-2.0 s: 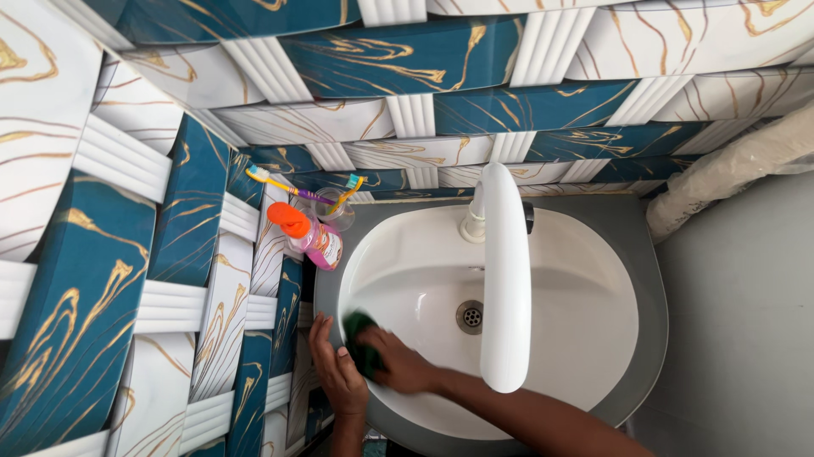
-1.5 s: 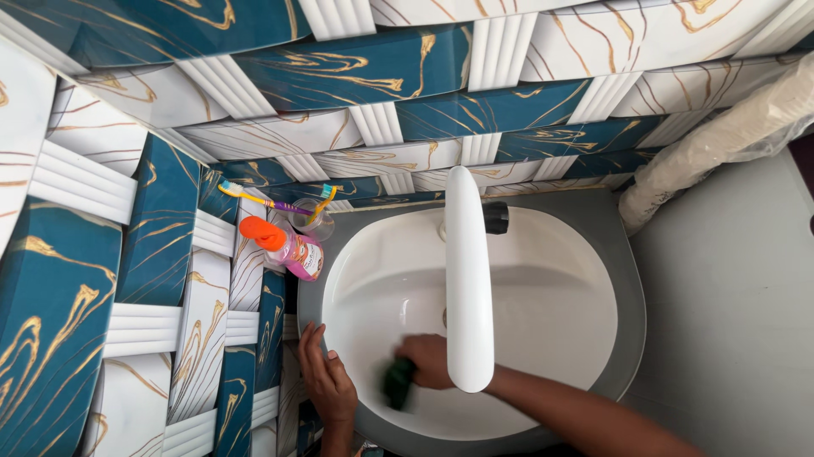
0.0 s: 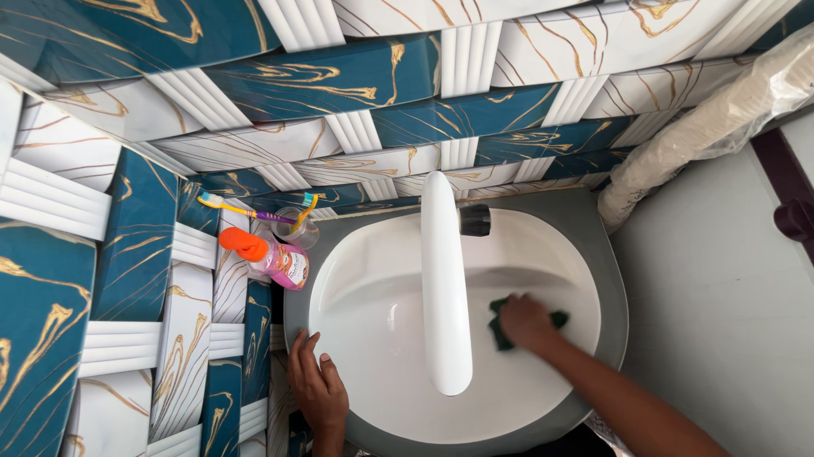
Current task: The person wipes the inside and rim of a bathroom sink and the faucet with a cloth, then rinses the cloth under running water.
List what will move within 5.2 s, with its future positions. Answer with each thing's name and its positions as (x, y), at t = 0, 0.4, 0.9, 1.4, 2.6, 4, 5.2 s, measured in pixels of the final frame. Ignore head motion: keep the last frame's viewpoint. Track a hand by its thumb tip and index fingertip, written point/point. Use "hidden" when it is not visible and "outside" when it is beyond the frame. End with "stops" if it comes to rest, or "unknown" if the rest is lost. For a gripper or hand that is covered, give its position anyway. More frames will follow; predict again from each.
dark green cloth: (515, 324) (379, 383) (419, 331) (411, 337) (509, 327) (508, 333) (510, 340)
right hand: (512, 323)/(516, 315) (411, 406)/(377, 381) (431, 351)/(413, 318) (426, 367)/(408, 338) (503, 363)/(495, 341) (491, 351)/(500, 332) (508, 337)/(476, 328)

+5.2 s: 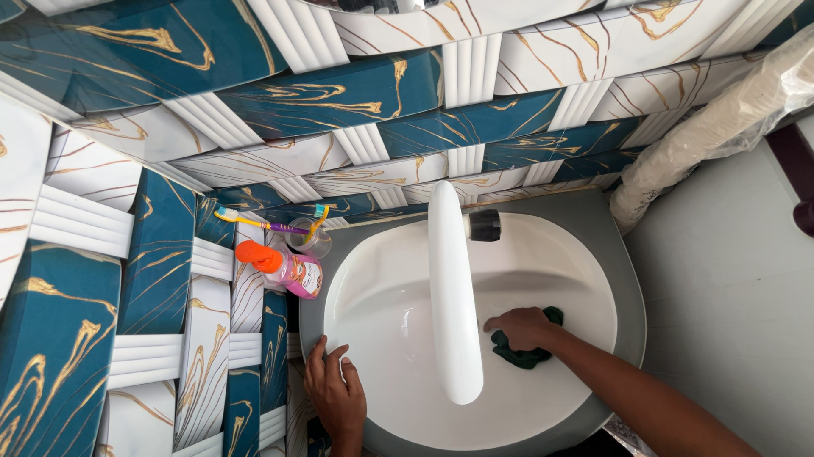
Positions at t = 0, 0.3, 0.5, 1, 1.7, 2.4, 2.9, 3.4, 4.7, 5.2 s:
dark green cloth: (525, 343) (525, 344) (525, 344) (526, 346) (524, 348) (523, 349) (523, 349) (523, 348) (560, 321) (506, 366)
right hand: (523, 340)/(491, 331) (522, 343)/(491, 333) (521, 344)/(493, 334) (520, 347)/(492, 335) (520, 348)/(494, 338) (517, 351)/(488, 335) (521, 346)/(488, 331) (517, 340)/(498, 335) (559, 349)/(549, 325) (503, 359)/(479, 339)

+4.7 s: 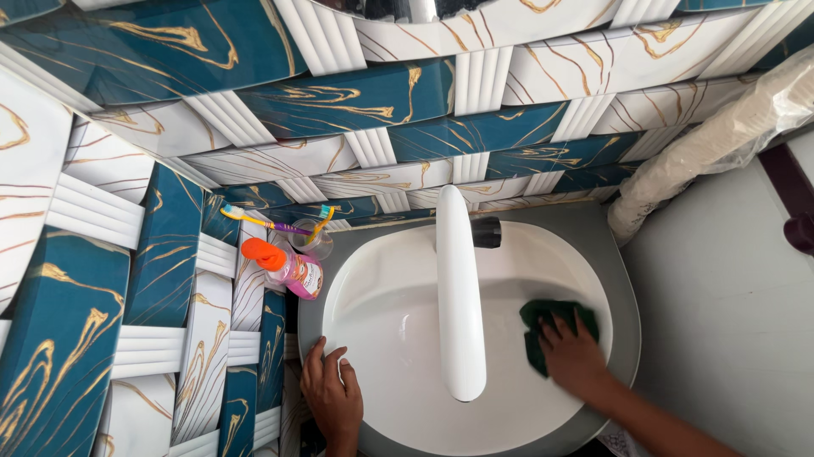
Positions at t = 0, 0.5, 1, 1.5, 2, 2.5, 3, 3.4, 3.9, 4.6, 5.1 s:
dark green cloth: (555, 330) (501, 373) (490, 274) (379, 257) (420, 407) (510, 383) (456, 290) (485, 310) (471, 255) (497, 263) (500, 277)
left hand: (342, 362)/(343, 351) (342, 363)/(343, 352) (340, 363)/(339, 352) (321, 363)/(322, 344) (325, 368)/(322, 347) (326, 368)/(326, 349) (329, 369)/(333, 355) (326, 368)/(334, 357) (329, 373)/(334, 363) (332, 367)/(335, 358) (335, 364)/(341, 358)
right hand: (553, 358)/(544, 334) (499, 365)/(475, 345) (466, 298)/(465, 280) (384, 286)/(368, 258) (423, 440)/(426, 431) (500, 410)/(498, 409) (453, 316)/(450, 305) (489, 318)/(483, 298) (479, 262)/(481, 220) (501, 290)/(510, 246) (510, 293)/(493, 266)

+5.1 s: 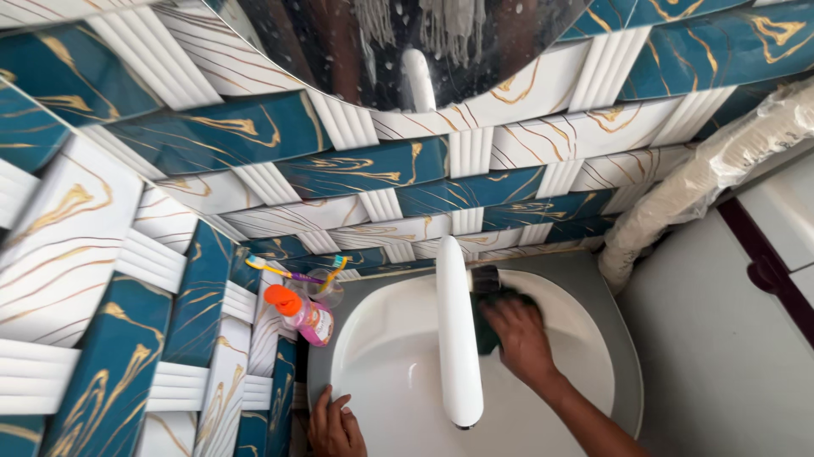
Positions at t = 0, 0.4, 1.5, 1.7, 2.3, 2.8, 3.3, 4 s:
dark green cloth: (499, 317) (539, 285) (488, 296) (479, 323) (574, 362) (431, 456) (500, 397) (353, 404)
left hand: (342, 408)/(347, 403) (339, 410)/(344, 403) (339, 410)/(344, 403) (339, 408)/(344, 401) (340, 410)/(346, 403) (342, 407)/(349, 401) (342, 408)/(349, 402) (326, 409)/(314, 388)
right hand: (509, 333)/(491, 307) (550, 304)/(549, 263) (507, 323)/(490, 289) (495, 338)/(468, 319) (595, 363)/(583, 343) outside (494, 394)/(486, 386) (365, 394)/(336, 395)

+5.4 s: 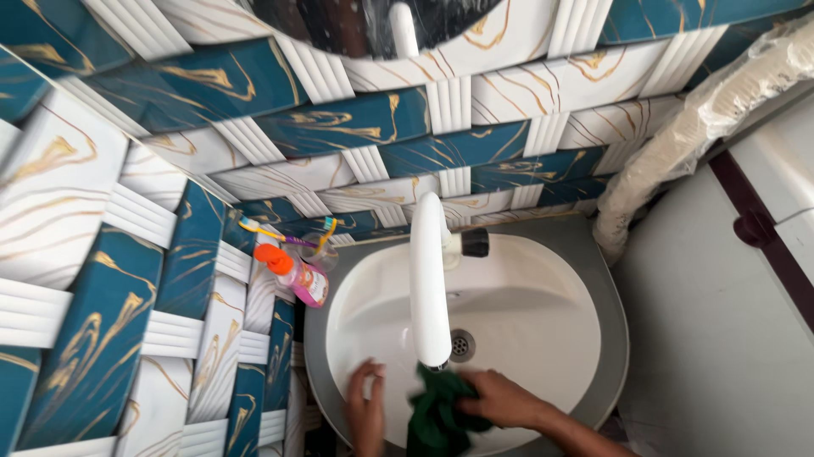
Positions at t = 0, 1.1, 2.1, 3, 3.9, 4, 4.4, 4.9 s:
dark green cloth: (440, 411) (432, 351) (451, 360) (454, 368) stops
left hand: (378, 373)/(378, 365) (404, 350)/(404, 349) (420, 351)/(424, 353) (426, 358)/(427, 358) (429, 363)/(425, 363) (429, 363)/(426, 362) (436, 362)/(436, 361) (435, 358)/(427, 356)
right hand: (461, 406)/(457, 390) (481, 258)/(495, 238) (469, 256)/(464, 228) (471, 247)/(460, 231) (465, 262)/(463, 235) (465, 261)/(463, 236) (465, 261)/(463, 235) (468, 333)/(461, 320)

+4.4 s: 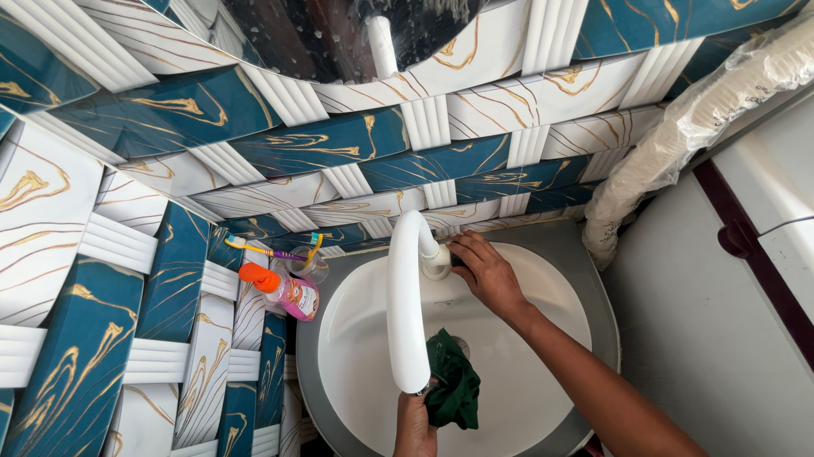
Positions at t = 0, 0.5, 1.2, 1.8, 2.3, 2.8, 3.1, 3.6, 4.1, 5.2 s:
dark green cloth: (452, 381) (450, 378) (441, 389) (438, 345) (445, 350) (437, 373) (444, 398) (445, 372) (465, 350) (466, 351)
left hand: (428, 372)/(430, 371) (428, 368)/(421, 366) (425, 395)/(419, 375) (385, 359)/(388, 362) (387, 350)/(392, 359) (428, 374)/(420, 359) (449, 390)/(436, 379) (428, 367)/(425, 355) (439, 367)/(426, 345) (444, 366)/(438, 357)
right hand: (453, 270)/(450, 245) (460, 342)/(454, 329) (428, 372)/(411, 367) (467, 309)/(466, 306) (472, 331)/(467, 325) (430, 387)/(413, 380) (432, 384)/(422, 378) (423, 374)/(413, 355) (410, 369)/(399, 359) (398, 363)/(404, 377)

